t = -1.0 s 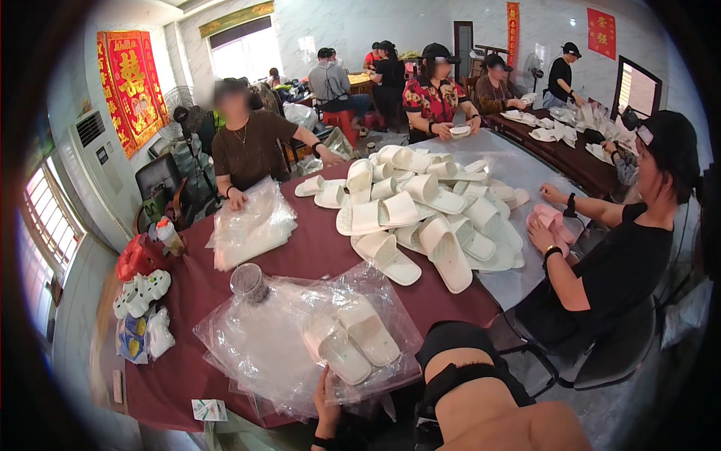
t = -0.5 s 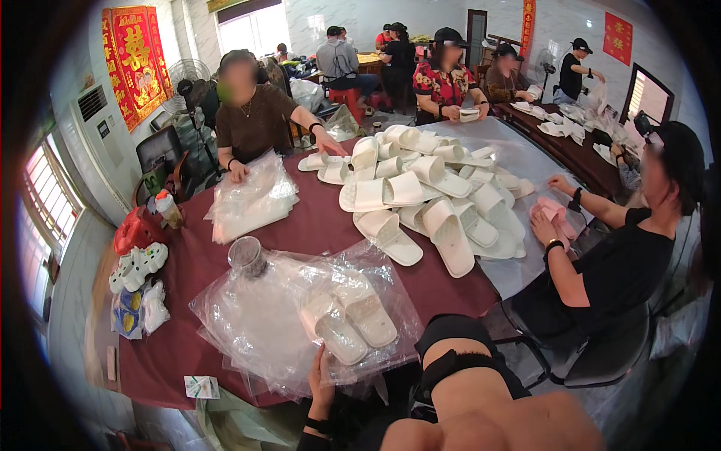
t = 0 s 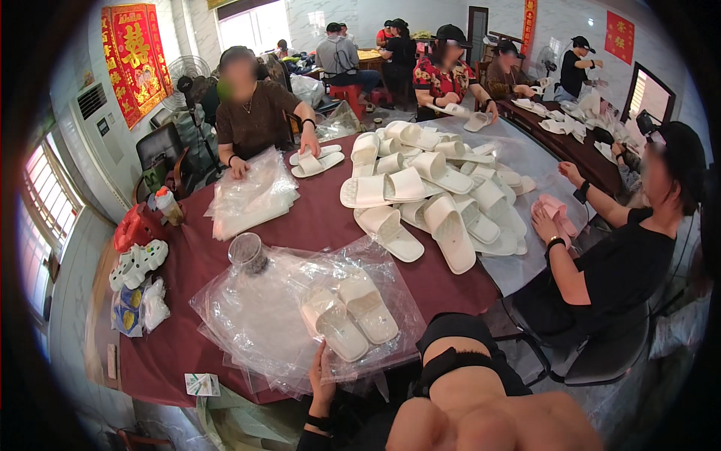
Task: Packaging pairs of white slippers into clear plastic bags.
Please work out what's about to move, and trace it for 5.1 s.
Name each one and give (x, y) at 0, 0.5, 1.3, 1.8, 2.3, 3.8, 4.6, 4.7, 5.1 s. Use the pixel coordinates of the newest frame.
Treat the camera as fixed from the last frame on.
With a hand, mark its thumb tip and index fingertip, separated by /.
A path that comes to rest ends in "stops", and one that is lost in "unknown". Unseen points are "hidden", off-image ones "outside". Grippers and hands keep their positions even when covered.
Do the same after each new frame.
white slipper: (335, 325) (335, 325) (335, 325) (335, 325) (335, 325) (332, 316) (322, 311) stops
white slipper: (365, 306) (365, 306) (365, 306) (365, 306) (365, 306) (365, 306) (328, 307) (334, 305) (333, 293)
left hand: (325, 355)/(326, 344) (326, 354)/(325, 342) (326, 354)/(324, 341) (324, 355)/(324, 342) (323, 354)/(322, 343) (334, 360)/(314, 345) (343, 366)/(333, 351) (344, 367)/(333, 352) (338, 361)/(327, 345)

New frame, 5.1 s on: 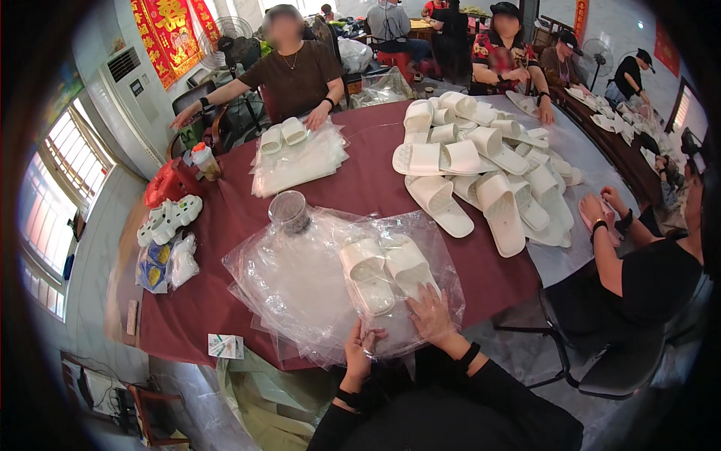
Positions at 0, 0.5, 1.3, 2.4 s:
white slipper: (411, 271) (405, 274) (406, 254) (391, 267)
right hand: (412, 317)/(408, 299) (416, 321)/(408, 306) (412, 297)/(418, 278) (397, 350)/(395, 302)

